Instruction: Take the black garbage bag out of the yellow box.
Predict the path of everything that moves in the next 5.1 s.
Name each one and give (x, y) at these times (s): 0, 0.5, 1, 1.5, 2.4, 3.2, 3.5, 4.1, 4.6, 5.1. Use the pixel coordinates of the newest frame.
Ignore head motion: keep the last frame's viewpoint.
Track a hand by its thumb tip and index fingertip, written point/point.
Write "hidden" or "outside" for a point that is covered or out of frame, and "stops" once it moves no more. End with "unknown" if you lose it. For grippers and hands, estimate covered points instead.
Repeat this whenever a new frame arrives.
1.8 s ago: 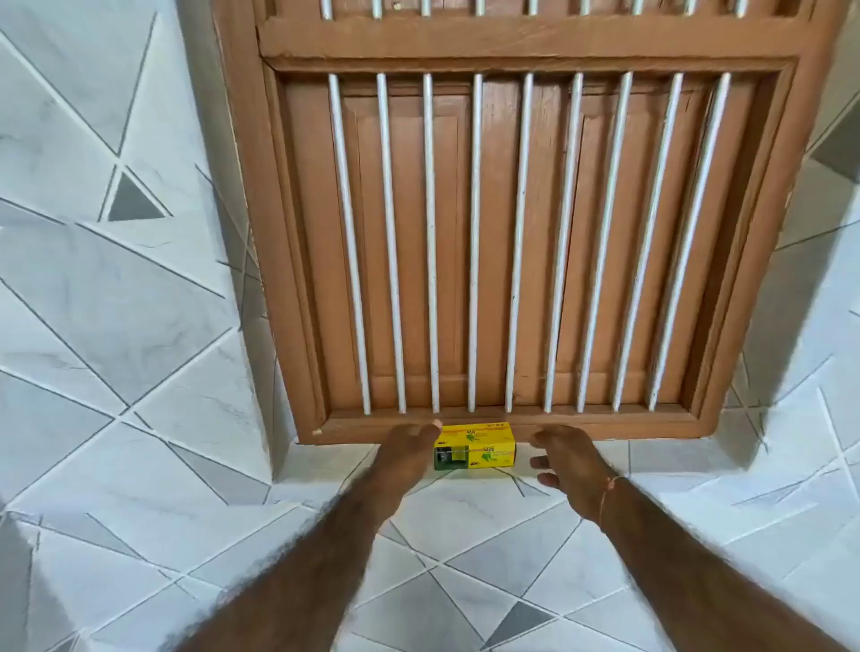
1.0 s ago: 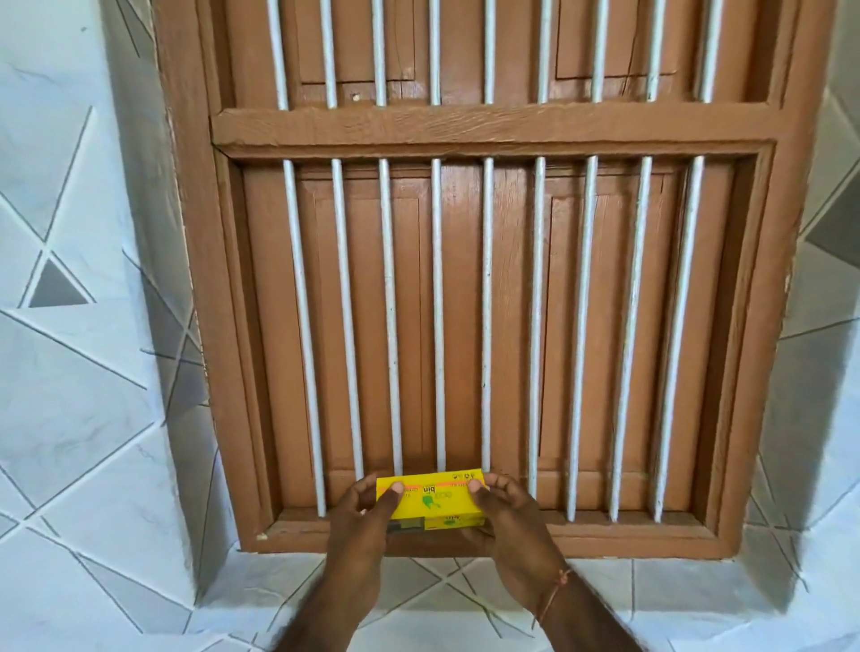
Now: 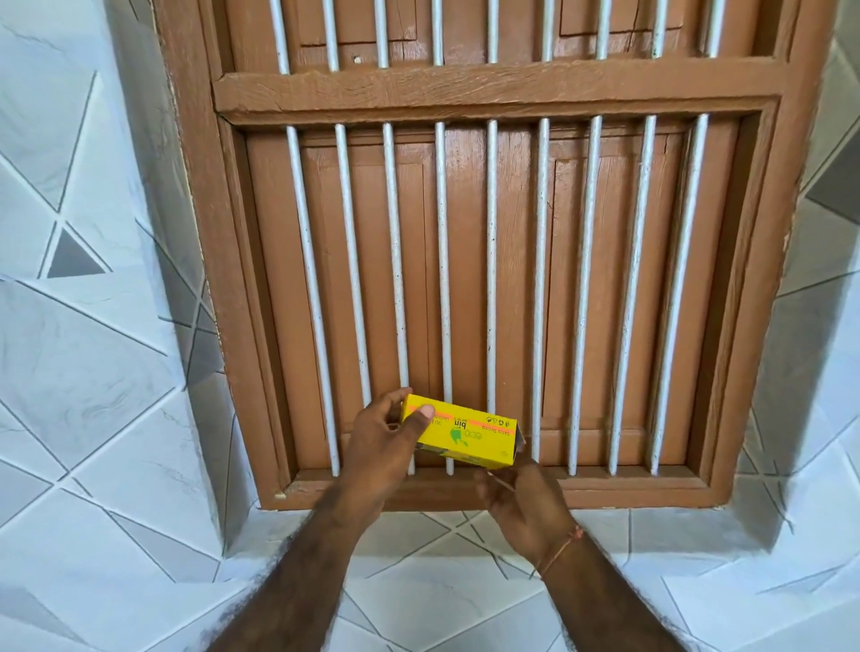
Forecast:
yellow box: (461, 432) (496, 459) (385, 462) (413, 509) (360, 521) stops
roll of black garbage bags: hidden (496, 512) (531, 482) (508, 498) (453, 486) (475, 506) (481, 494) (490, 482) (497, 485) (452, 487)
black garbage bag: hidden hidden hidden hidden hidden (355, 471) (358, 527) (418, 499) (381, 504) (379, 566)
left hand: (426, 404)/(410, 388) (514, 437)/(513, 385) (355, 438)/(351, 439) (389, 493)/(379, 489) (428, 472)/(439, 470) (259, 442)/(264, 431) (232, 442)/(224, 408) (416, 432)/(405, 452) (346, 449)/(329, 472) (418, 465)/(422, 451)
right hand: (495, 454)/(481, 448) (506, 448)/(472, 448) (542, 481)/(541, 480) (521, 489)/(529, 479) (449, 470)/(425, 476) (449, 484)/(440, 470) (444, 486)/(437, 469) (456, 465)/(447, 455) (459, 480)/(460, 463) (428, 481)/(412, 457)

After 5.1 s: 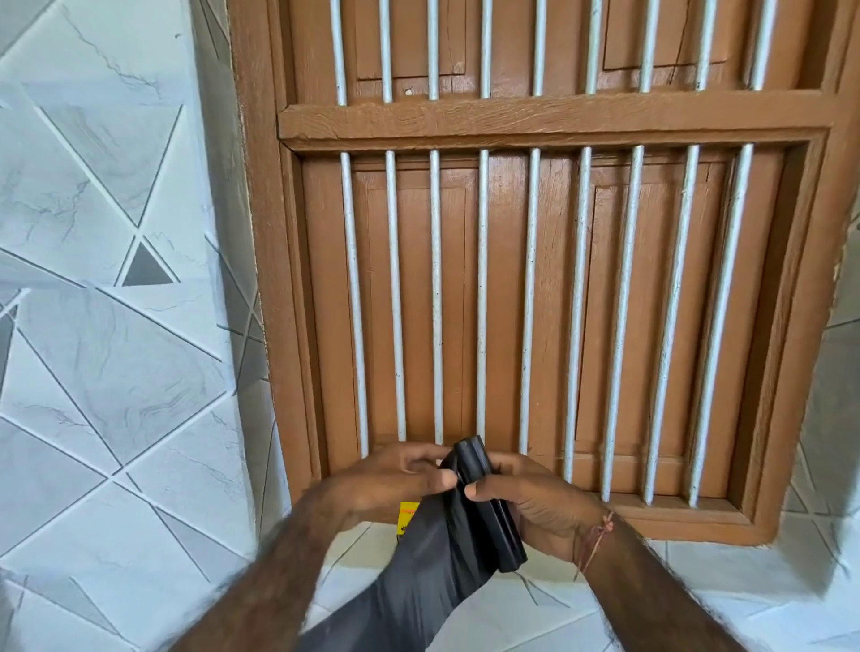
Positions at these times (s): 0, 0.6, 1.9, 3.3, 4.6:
yellow box: (408, 518) (408, 518) (408, 518) hidden (456, 526)
roll of black garbage bags: (489, 504) (524, 506) (530, 492) (503, 476) (560, 501)
black garbage bag: (417, 578) (461, 532) (468, 557) (454, 573) (425, 618)
left hand: (458, 480)/(459, 467) (467, 478)/(457, 480) (487, 471)/(487, 495) (461, 459)/(460, 481) (466, 543)/(489, 514)
right hand: (467, 496)/(449, 472) (494, 485)/(491, 484) (486, 446)/(489, 463) (472, 441)/(478, 456) (562, 483)/(561, 469)

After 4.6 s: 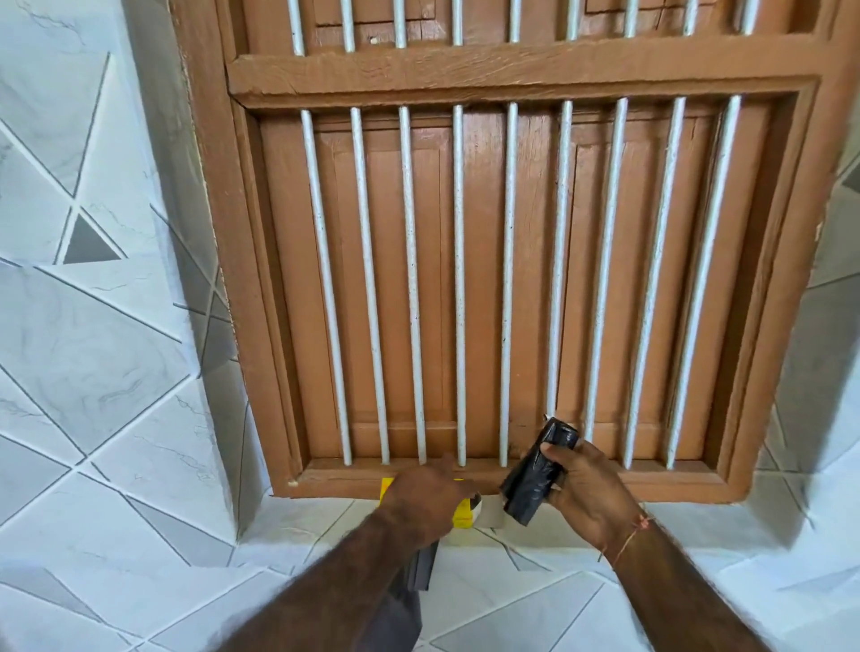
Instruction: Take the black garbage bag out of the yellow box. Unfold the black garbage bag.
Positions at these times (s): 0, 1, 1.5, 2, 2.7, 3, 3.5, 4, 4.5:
yellow box: (433, 503) (469, 479) (465, 460) (456, 458) (454, 450) (452, 442) (469, 492) (475, 509) (479, 516)
roll of black garbage bags: (539, 470) (508, 450) (465, 452) hidden hidden hidden hidden hidden hidden
black garbage bag: (406, 591) (443, 569) (433, 558) (433, 562) (428, 565) (416, 557) (402, 586) (364, 540) (360, 513)
left hand: (447, 516)/(469, 487) (471, 500)/(475, 435) (472, 489)/(463, 411) (474, 485)/(466, 428) (475, 469)/(450, 400) (446, 464)/(414, 420) (421, 493)/(426, 495) (331, 420)/(341, 423) (319, 380)/(327, 378)
right hand: (541, 453)/(540, 439) (505, 433)/(523, 410) (489, 441)/(509, 398) (469, 442)/(466, 437) (456, 450)/(458, 448) (497, 422)/(495, 429) (507, 473)/(514, 482) (508, 485)/(527, 492) (349, 621)/(339, 644)

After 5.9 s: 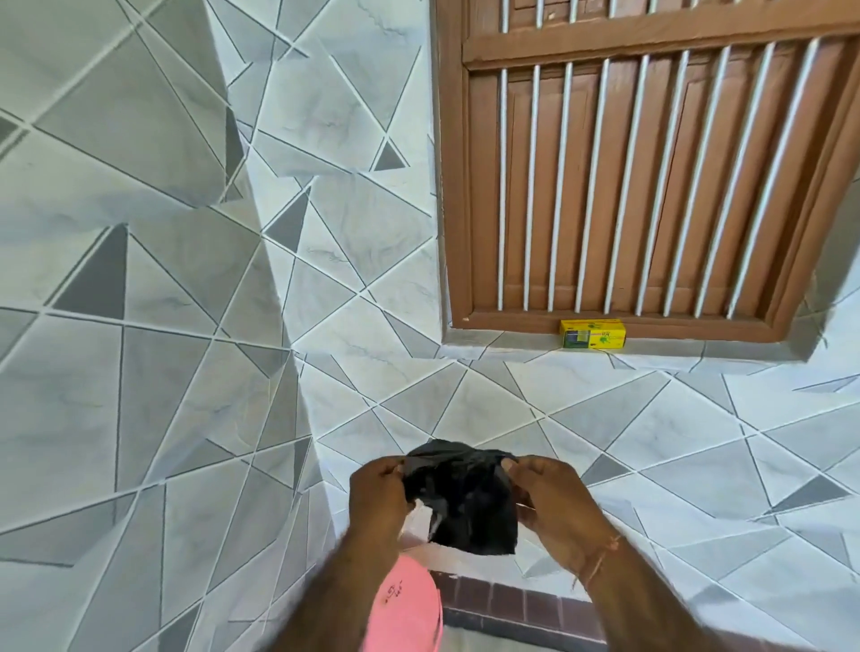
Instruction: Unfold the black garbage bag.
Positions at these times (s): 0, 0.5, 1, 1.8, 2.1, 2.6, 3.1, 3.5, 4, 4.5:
black garbage bag: (464, 497) (431, 559) (423, 525) (392, 486) (413, 462) (431, 469) (430, 534) (455, 521) (441, 564) (443, 545)
left hand: (401, 472)/(413, 463) (437, 525)/(433, 489) (431, 479)/(415, 499) (361, 442)/(363, 438) (419, 458)/(409, 448) (346, 441)/(346, 427) (404, 454)/(379, 442) (337, 484)/(359, 482) (389, 470)/(423, 478) (369, 453)/(374, 463)
right hand: (505, 464)/(496, 476) (463, 467)/(453, 473) (434, 464)/(438, 504) (511, 472)/(511, 492) (415, 459)/(419, 476) (515, 515)/(528, 508) (447, 469)/(438, 473) (545, 467)/(535, 443) (472, 492)/(463, 487) (474, 484)/(471, 463)

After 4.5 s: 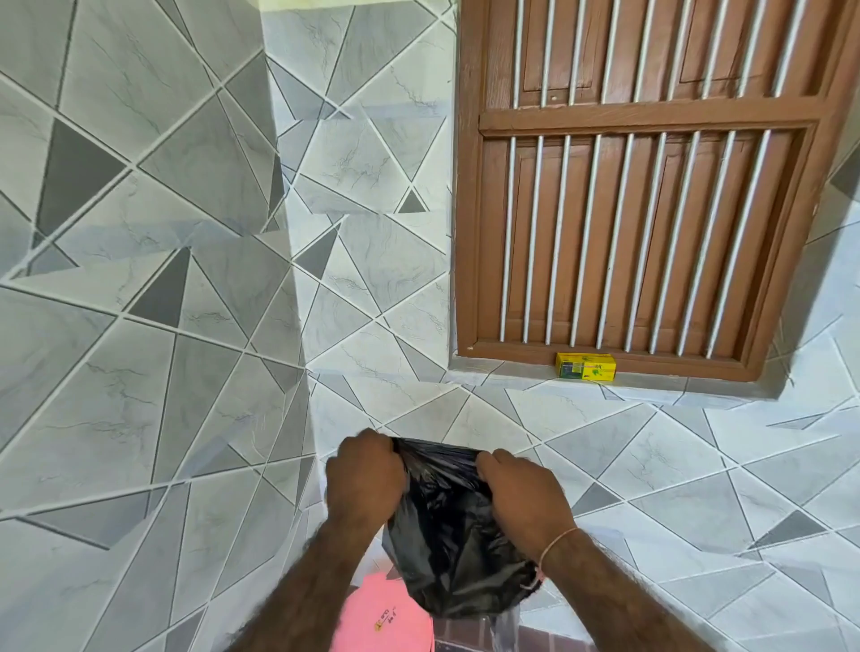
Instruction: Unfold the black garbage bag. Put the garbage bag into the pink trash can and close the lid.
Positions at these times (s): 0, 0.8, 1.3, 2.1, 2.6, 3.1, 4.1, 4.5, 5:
black garbage bag: (453, 531) (466, 517) (471, 507) (472, 503) (466, 421) (470, 644) outside (398, 618) (335, 521)
left hand: (392, 448)/(394, 459) (369, 460)/(377, 466) (363, 527)/(374, 479) (348, 487)/(358, 484) (369, 413)/(355, 392) (343, 606)/(344, 587) outside (283, 612)/(281, 596) (240, 534)/(238, 512)
right hand: (481, 479)/(478, 462) (550, 483)/(545, 481) (577, 487)/(575, 468) (598, 484)/(595, 475) (581, 418)/(584, 401) (590, 619)/(584, 606) (562, 619)/(554, 623) (485, 544)/(483, 544) (424, 495)/(426, 490)

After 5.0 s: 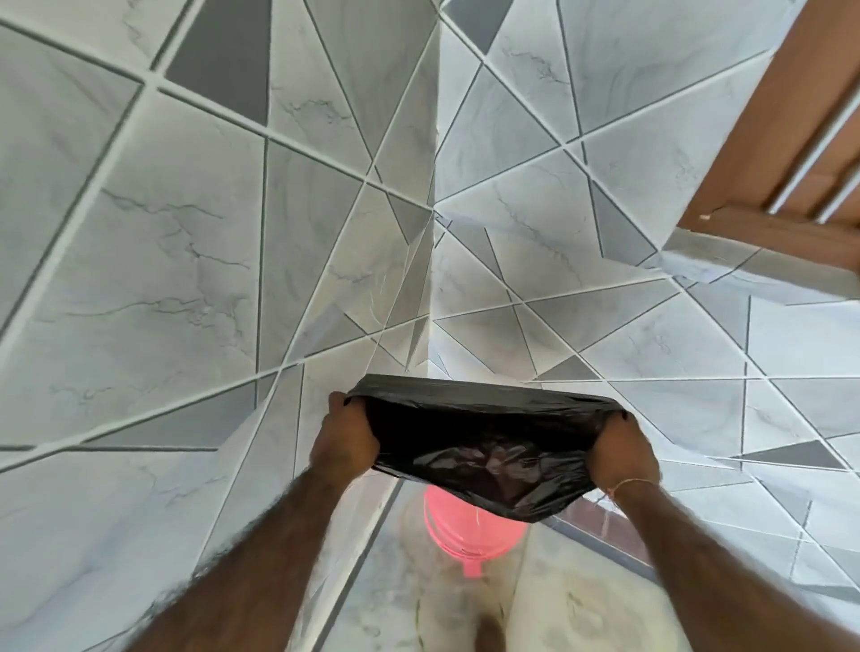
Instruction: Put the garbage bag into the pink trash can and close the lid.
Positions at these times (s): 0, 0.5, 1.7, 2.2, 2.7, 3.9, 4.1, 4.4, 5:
black garbage bag: (484, 446) (455, 421) (493, 449) (494, 479) (488, 463) (479, 515) (480, 506) (477, 498) (477, 486)
left hand: (366, 439)/(362, 407) (355, 418)/(358, 371) (463, 429)/(459, 418) (459, 482)/(459, 456) (453, 463)/(450, 432) (422, 533)/(416, 514) (421, 515)/(416, 493) (422, 488)/(424, 472) (453, 448)/(447, 450)
right hand: (610, 442)/(607, 429) (545, 388)/(546, 385) (542, 441)/(544, 430) (524, 477)/(525, 448) (521, 457)/(527, 430) (523, 521)/(531, 511) (529, 512)/(531, 492) (530, 490)/(526, 477) (503, 452)/(513, 473)

